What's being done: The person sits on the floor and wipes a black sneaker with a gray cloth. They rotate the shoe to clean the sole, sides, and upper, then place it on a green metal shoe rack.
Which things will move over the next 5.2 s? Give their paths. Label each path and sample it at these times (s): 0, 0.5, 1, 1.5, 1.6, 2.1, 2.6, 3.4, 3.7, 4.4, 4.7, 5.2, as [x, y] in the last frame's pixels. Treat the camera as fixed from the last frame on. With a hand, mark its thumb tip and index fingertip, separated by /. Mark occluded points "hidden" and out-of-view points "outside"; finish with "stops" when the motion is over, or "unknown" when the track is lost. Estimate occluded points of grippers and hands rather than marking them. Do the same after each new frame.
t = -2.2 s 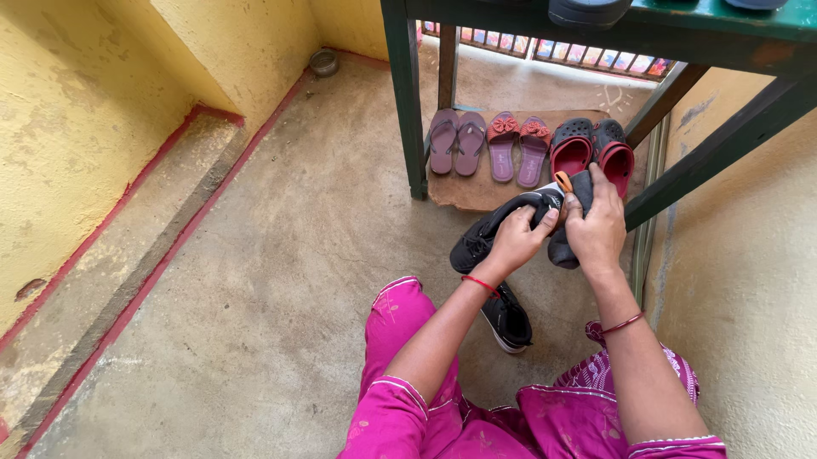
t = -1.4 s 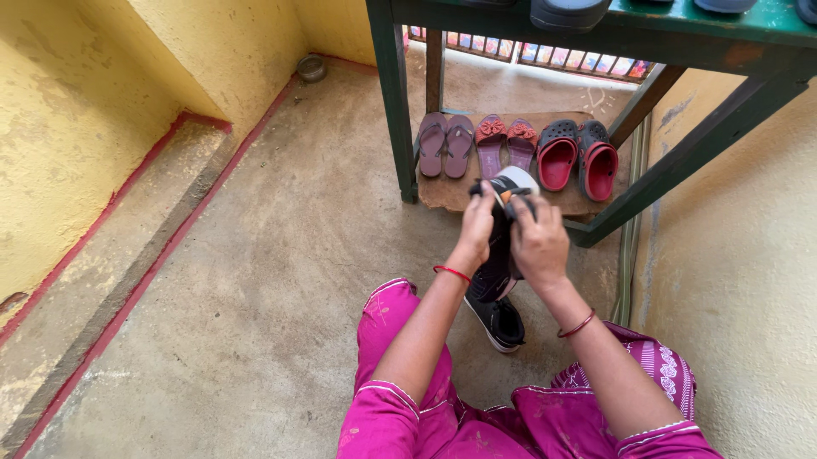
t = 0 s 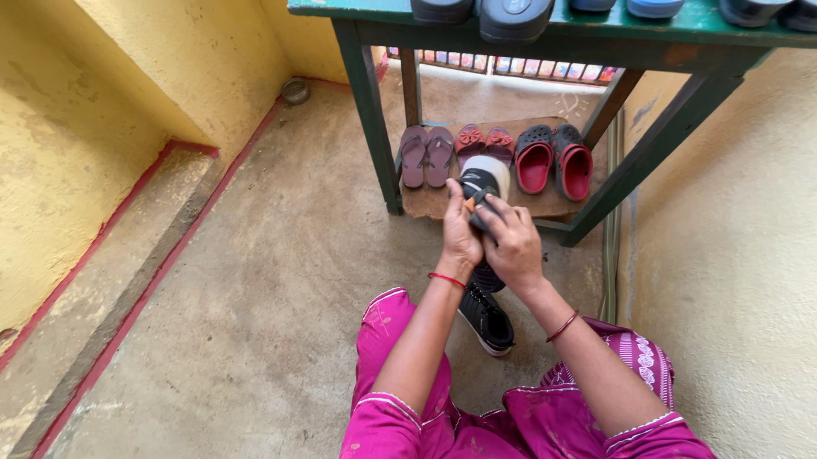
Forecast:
black sneaker with white sole: [483, 214] [503, 237] [491, 224] [487, 234] [487, 236] [476, 241] [481, 235] [474, 244] [476, 247] [472, 235] [467, 236] [462, 230]
gray cloth with orange trim: [484, 213] [521, 211] [508, 214] [547, 212] [553, 213] [543, 244] [522, 233] [504, 235] [518, 235] [520, 228] [491, 246] [505, 234]
left hand: [446, 181]/[482, 183] [485, 191]/[509, 192] [457, 180]/[490, 179] [531, 232]/[516, 235] [533, 239]/[516, 236] [507, 280]/[500, 267] [460, 205]/[469, 201] [464, 188]/[469, 218] [463, 194]/[472, 222] [444, 182]/[451, 213] [451, 183]/[454, 217] [426, 179]/[447, 206]
right hand: [487, 230]/[480, 206] [521, 207]/[518, 182] [506, 209]/[506, 191] [544, 194]/[549, 180] [550, 193]/[554, 181] [520, 233]/[519, 216] [503, 223]/[497, 204] [502, 240]/[489, 226] [504, 231]/[498, 215] [501, 229]/[496, 206] [502, 259]/[476, 234] [503, 242]/[490, 224]

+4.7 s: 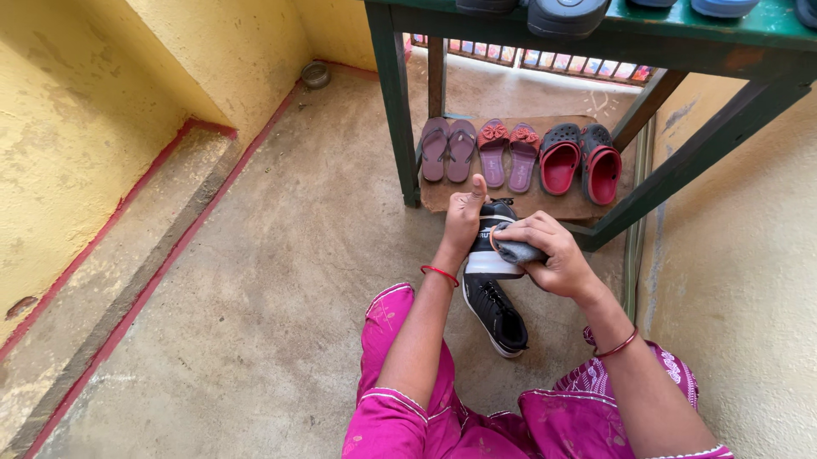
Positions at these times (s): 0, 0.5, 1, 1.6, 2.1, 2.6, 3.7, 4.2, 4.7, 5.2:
black sneaker with white sole: [490, 237] [487, 231] [487, 232] [485, 229] [483, 236] [491, 240] [491, 239] [475, 218] [508, 238] [511, 249]
gray cloth with orange trim: [517, 250] [533, 238] [536, 236] [518, 254] [516, 250] [519, 249] [516, 238] [496, 240] [549, 222] [540, 216]
left hand: [478, 181]/[477, 216] [452, 176]/[471, 205] [443, 176]/[474, 207] [458, 177]/[462, 211] [468, 180]/[465, 215] [480, 186]/[474, 221] [474, 187]/[486, 216] [439, 178]/[464, 204] [537, 215]/[517, 207] [515, 204]/[507, 196]
right hand: [528, 264]/[503, 237] [529, 247]/[517, 227] [532, 244]/[523, 225] [522, 272]/[508, 255] [523, 269]/[508, 250] [530, 265]/[511, 246] [518, 247]/[512, 235] [491, 265]/[484, 239] [543, 201]/[561, 192] [526, 212]/[539, 186]

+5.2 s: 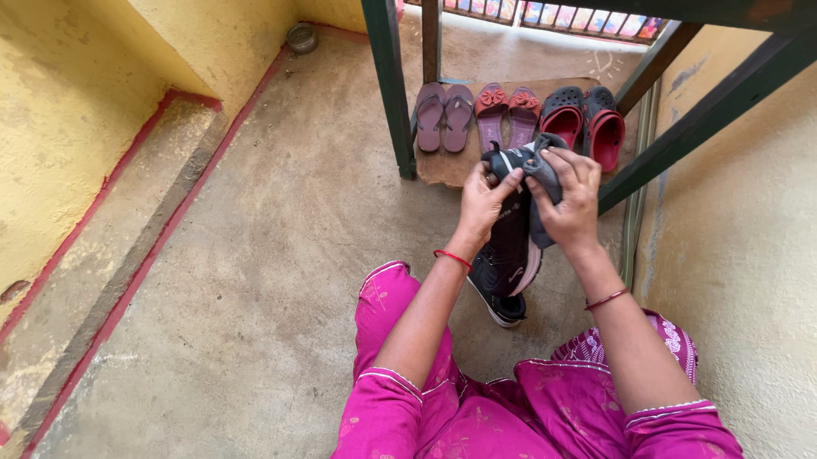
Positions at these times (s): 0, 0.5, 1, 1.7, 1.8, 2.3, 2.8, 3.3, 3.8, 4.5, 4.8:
black sneaker with white sole: [512, 219] [474, 187] [509, 218] [443, 159] [446, 153] [488, 204] [476, 207] [495, 179] [523, 193] stops
gray cloth with orange trim: [544, 185] [506, 224] [539, 188] [528, 211] [548, 216] [547, 194] [539, 248] [543, 223] [585, 185] [583, 169] [557, 188]
left hand: [517, 172]/[509, 164] [448, 147]/[447, 144] [499, 161]/[499, 159] [366, 151]/[381, 147] [363, 153]/[379, 145] [414, 163]/[434, 147] [432, 165]/[453, 156] [492, 173]/[471, 156] [532, 216]/[511, 172] [535, 225]/[506, 171] [530, 219]/[513, 173]
right hand: [528, 180]/[543, 152] [509, 245]/[505, 215] [539, 194]/[542, 166] [530, 224]/[524, 202] [538, 210]/[548, 190] [570, 199]/[526, 213] [532, 230]/[518, 219] [527, 206]/[536, 179] [576, 182]/[601, 165] [580, 173]/[586, 149] [566, 196]/[558, 175]

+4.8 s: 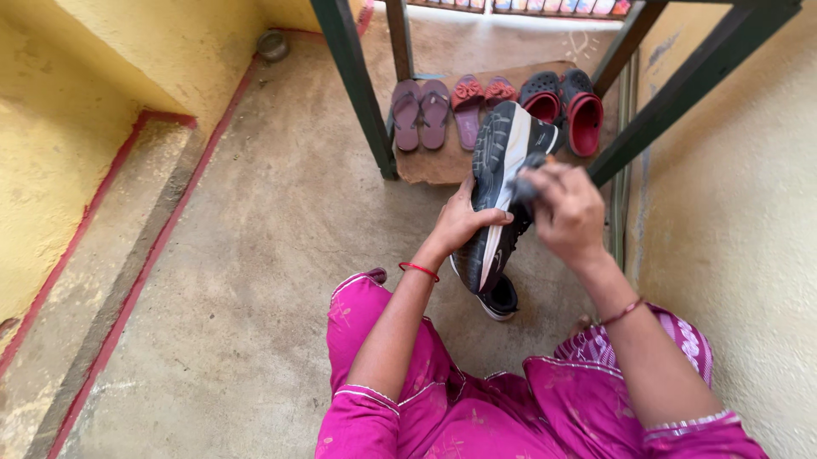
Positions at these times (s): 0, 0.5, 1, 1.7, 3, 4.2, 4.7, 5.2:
black sneaker with white sole: [500, 194] [508, 208] [505, 211] [501, 211] [504, 216] [511, 220] [504, 238] [481, 204]
gray cloth with orange trim: [527, 185] [540, 184] [556, 175] [532, 193] [554, 183] [587, 191] [554, 213] [565, 205]
left hand: [505, 218]/[487, 172] [515, 233]/[494, 184] [514, 230]/[489, 183] [509, 233]/[488, 182] [508, 243]/[484, 184] [500, 257]/[488, 188] [476, 258]/[526, 219] [463, 212]/[493, 177]
right hand: [538, 192]/[526, 172] [535, 191]/[534, 173] [561, 188]/[542, 181] [537, 208]/[514, 203] [558, 195]/[541, 189] [581, 177]/[584, 163] [546, 221]/[544, 198] [534, 230]/[552, 175]

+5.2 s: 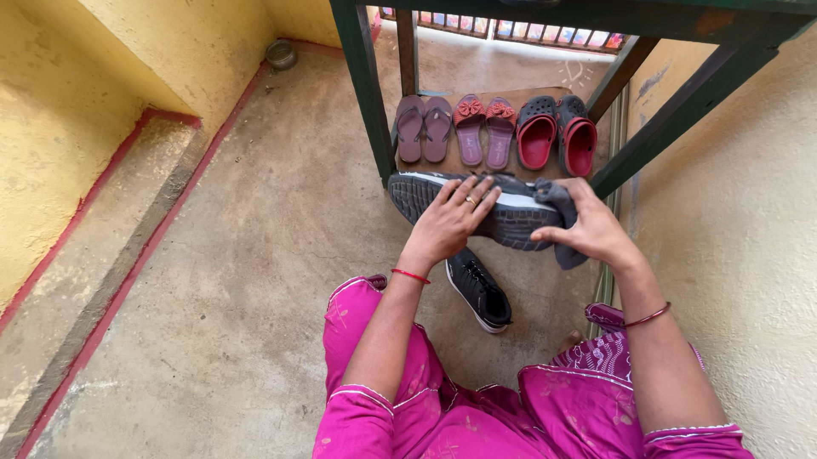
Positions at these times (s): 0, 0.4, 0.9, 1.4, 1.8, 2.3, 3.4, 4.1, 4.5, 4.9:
black sneaker with white sole: [483, 210] [482, 183] [448, 151] [484, 136] [439, 142] [452, 143] [438, 144] [428, 165] [438, 166] [438, 180]
gray cloth with orange trim: [562, 214] [567, 217] [508, 216] [510, 221] [515, 212] [490, 214] [492, 212] [498, 235] stops
left hand: [465, 218]/[495, 186] [462, 198]/[489, 179] [411, 182]/[442, 158] [501, 186]/[476, 159] [456, 166]/[431, 143] [478, 180]/[447, 158] [467, 171]/[435, 152] [400, 172]/[440, 157] [404, 171]/[447, 154] [414, 188]/[474, 183]
right hand: [533, 237]/[550, 186] [534, 228]/[552, 192] [493, 233]/[507, 206] [493, 229]/[496, 207] [505, 223]/[507, 203] [488, 231]/[477, 206] [485, 223]/[489, 203] [485, 220]/[492, 203] [489, 219]/[485, 204] [491, 223]/[488, 213]

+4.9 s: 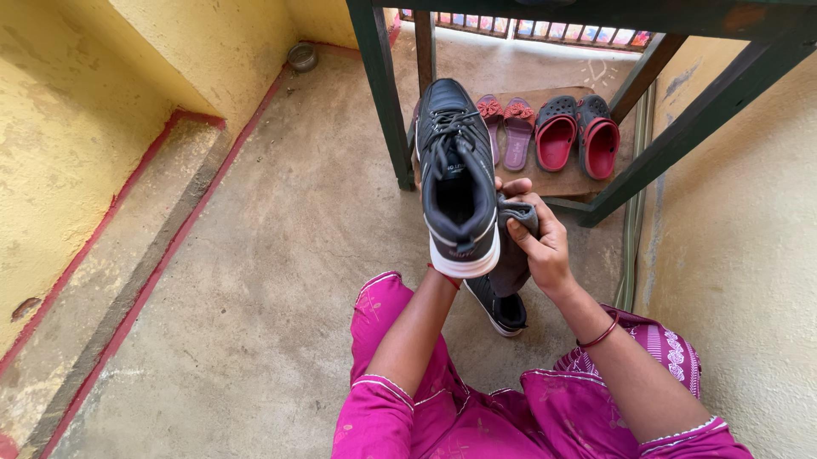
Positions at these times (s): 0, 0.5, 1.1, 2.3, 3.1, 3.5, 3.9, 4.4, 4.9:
black sneaker with white sole: [457, 176] [458, 177] [453, 172] [457, 167] [437, 147] [442, 150] [459, 149] [473, 146] [475, 144]
gray cloth with orange trim: [514, 236] [514, 241] [522, 247] [523, 248] [529, 236] [526, 232] [516, 232] [521, 216] [509, 221]
left hand: [432, 184]/[494, 180] [461, 194]/[501, 186] [416, 185]/[493, 166] [417, 174]/[496, 171] [431, 172]/[455, 149] [478, 184]/[465, 164] [489, 190]/[459, 161] [499, 191]/[471, 158] [502, 191]/[466, 160]
right hand: [509, 222]/[507, 211] [503, 231]/[503, 216] [508, 242]/[506, 225] [512, 241]/[508, 223] [517, 225]/[522, 203] [514, 223]/[520, 201] [504, 228]/[507, 204] [511, 218]/[520, 196] [502, 232]/[504, 206]

